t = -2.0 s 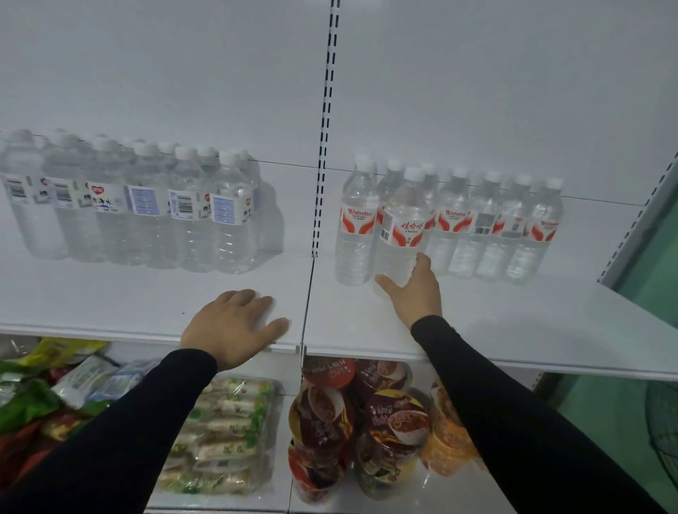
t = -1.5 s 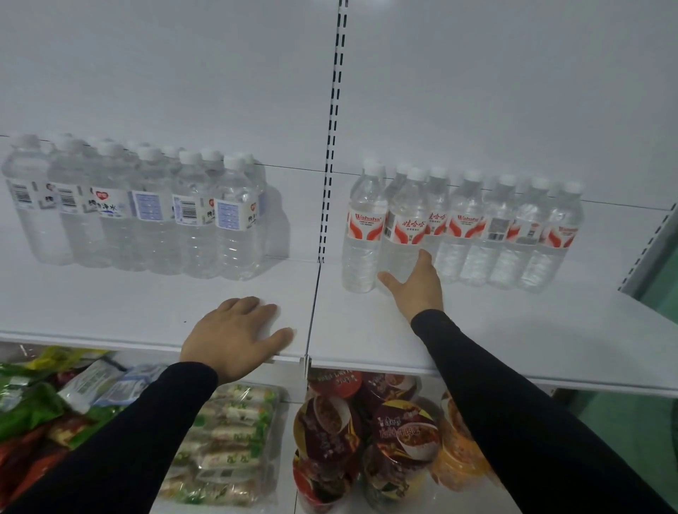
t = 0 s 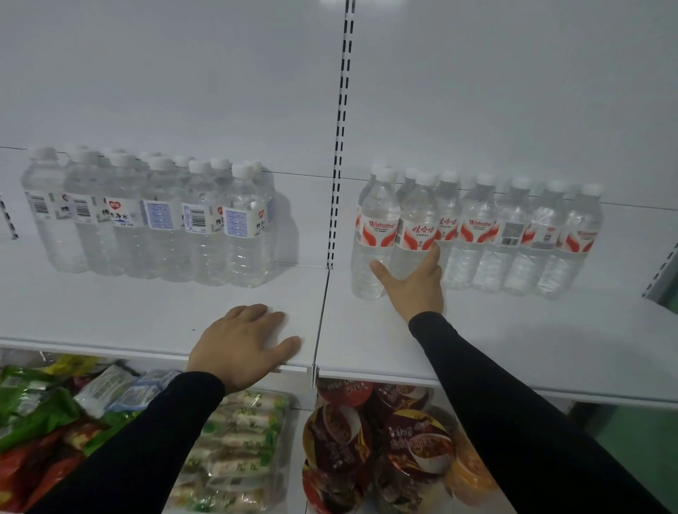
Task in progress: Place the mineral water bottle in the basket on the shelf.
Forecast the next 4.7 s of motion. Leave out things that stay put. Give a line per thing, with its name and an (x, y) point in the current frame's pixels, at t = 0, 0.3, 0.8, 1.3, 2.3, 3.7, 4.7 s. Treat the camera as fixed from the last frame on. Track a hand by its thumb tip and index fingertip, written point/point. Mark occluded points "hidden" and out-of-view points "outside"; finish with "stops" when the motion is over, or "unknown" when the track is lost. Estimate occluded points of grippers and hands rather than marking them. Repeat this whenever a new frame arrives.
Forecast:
clear water bottle with red and white label: hidden hidden outside outside outside (503, 281) (471, 253)
left hand: (298, 337)/(286, 319) (298, 338)/(283, 320) (314, 490)/(309, 457) outside outside (357, 341)/(335, 325) (355, 339)/(335, 329)
right hand: (372, 262)/(435, 241) (394, 274)/(446, 258) (431, 487)/(450, 443) outside outside (483, 271)/(513, 251) (450, 295)/(473, 277)

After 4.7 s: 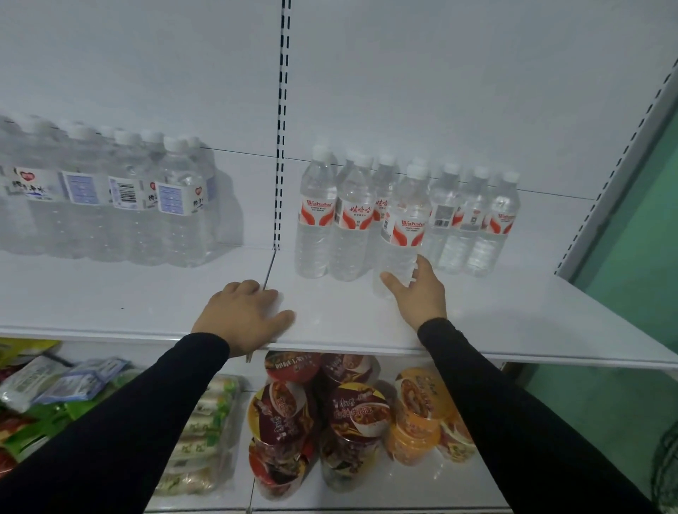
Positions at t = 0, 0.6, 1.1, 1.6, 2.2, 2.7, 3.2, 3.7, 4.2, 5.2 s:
clear water bottle with red and white label: (403, 231) (390, 222) stops
clear water bottle with blue and white heart label: outside outside outside outside outside outside outside outside (267, 461) outside
left hand: (291, 312)/(275, 305) (292, 310)/(277, 297) (290, 307)/(278, 291) (322, 508)/(322, 474) outside outside outside outside (266, 481)/(269, 419) outside
right hand: (384, 271)/(407, 255) (372, 257)/(394, 248) (395, 286)/(414, 268) (363, 471)/(364, 441) outside outside outside outside (265, 448)/(274, 415) (148, 306)/(187, 276)

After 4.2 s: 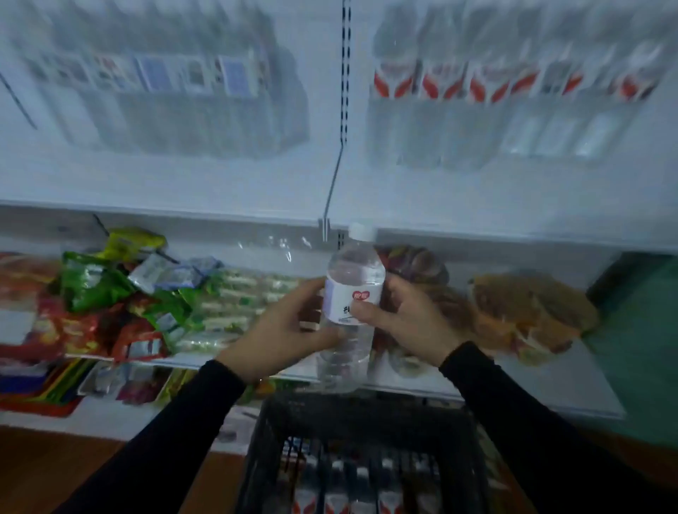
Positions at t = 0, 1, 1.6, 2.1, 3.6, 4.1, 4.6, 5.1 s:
clear water bottle with blue and white heart label: (351, 307) outside outside outside hidden hidden hidden hidden
clear water bottle with red and white label: (390, 493) (390, 493) (390, 493) (390, 493) (390, 493) (391, 512) (376, 465) (398, 344)
left hand: (348, 331)/(347, 284) outside (28, 131)/outside (42, 115)/outside (315, 472)/(311, 450) (362, 511)/(357, 490) (385, 447)/(372, 430) (412, 347)/(415, 298)
right hand: (346, 303)/(351, 283) (227, 181)/(258, 159) (229, 187)/(259, 167) (228, 185)/(257, 163) (382, 503)/(395, 482) outside (379, 511)/(378, 474) (385, 371)/(400, 325)

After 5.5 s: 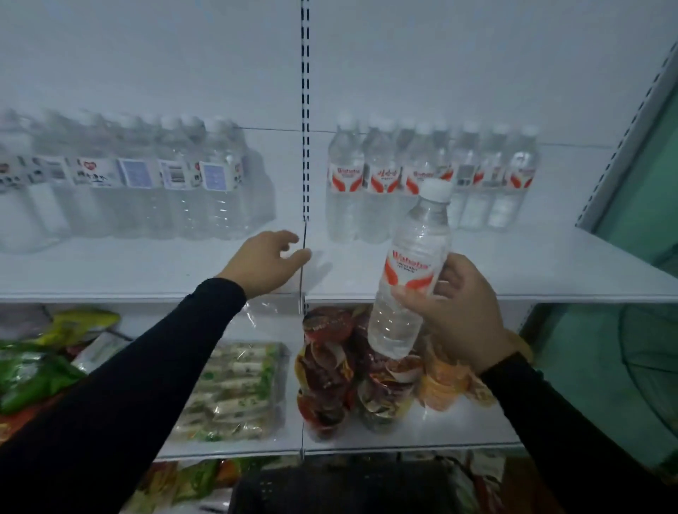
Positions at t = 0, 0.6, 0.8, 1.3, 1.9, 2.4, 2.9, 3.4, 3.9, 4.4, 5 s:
clear water bottle with red and white label: (411, 269) (449, 199) (465, 199) (462, 191) (450, 174) (471, 175) stops
clear water bottle with red and white label: outside outside outside outside outside outside outside outside outside outside (376, 462)
left hand: (309, 250)/(298, 240) (303, 268)/(287, 272) (303, 267)/(288, 268) (302, 265)/(290, 266) (306, 264)/(290, 262) (307, 262)/(291, 258) (305, 260)/(288, 264) (327, 403)/(323, 381) outside outside (387, 459)/(376, 424)
right hand: (395, 292)/(417, 261) (432, 208)/(465, 194) (441, 211)/(476, 203) (441, 236)/(465, 220) (431, 211)/(458, 202) (435, 212)/(462, 201) (444, 228)/(464, 212) (408, 433)/(417, 404) outside outside (386, 504)/(372, 448)

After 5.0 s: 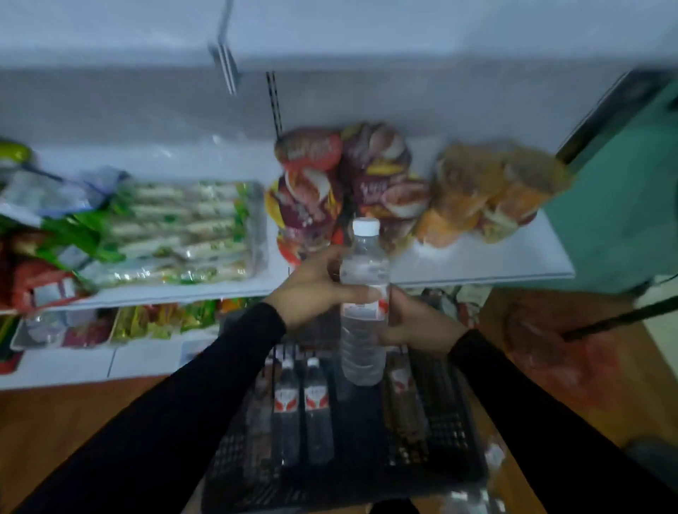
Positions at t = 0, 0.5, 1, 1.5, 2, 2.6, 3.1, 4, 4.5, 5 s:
clear water bottle with red and white label: (364, 303) outside outside outside outside outside outside outside stops
clear water bottle with red and white label: (405, 394) (405, 394) (405, 394) (405, 394) (405, 394) (405, 394) (405, 394) (405, 394) (405, 394) (403, 379)
right hand: (374, 339)/(360, 287) (537, 39)/outside outside outside outside outside outside (518, 135)/(516, 112) (404, 376)/(411, 361) (395, 395)/(416, 373)

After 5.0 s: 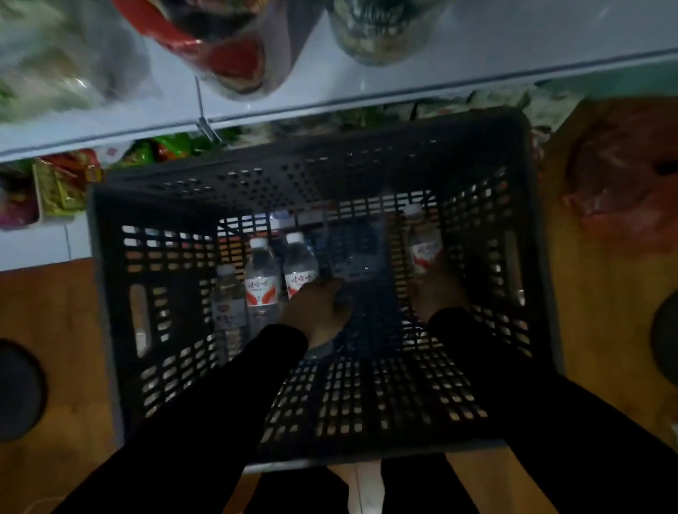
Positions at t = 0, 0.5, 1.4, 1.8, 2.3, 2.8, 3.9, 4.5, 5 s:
clear water bottle with red and white label: (427, 260) (376, 280) hidden hidden hidden hidden hidden hidden hidden
left hand: (349, 299)/(342, 283) (378, 253)/(362, 228) unknown
right hand: (413, 281)/(446, 250) (369, 310)/(379, 259) unknown

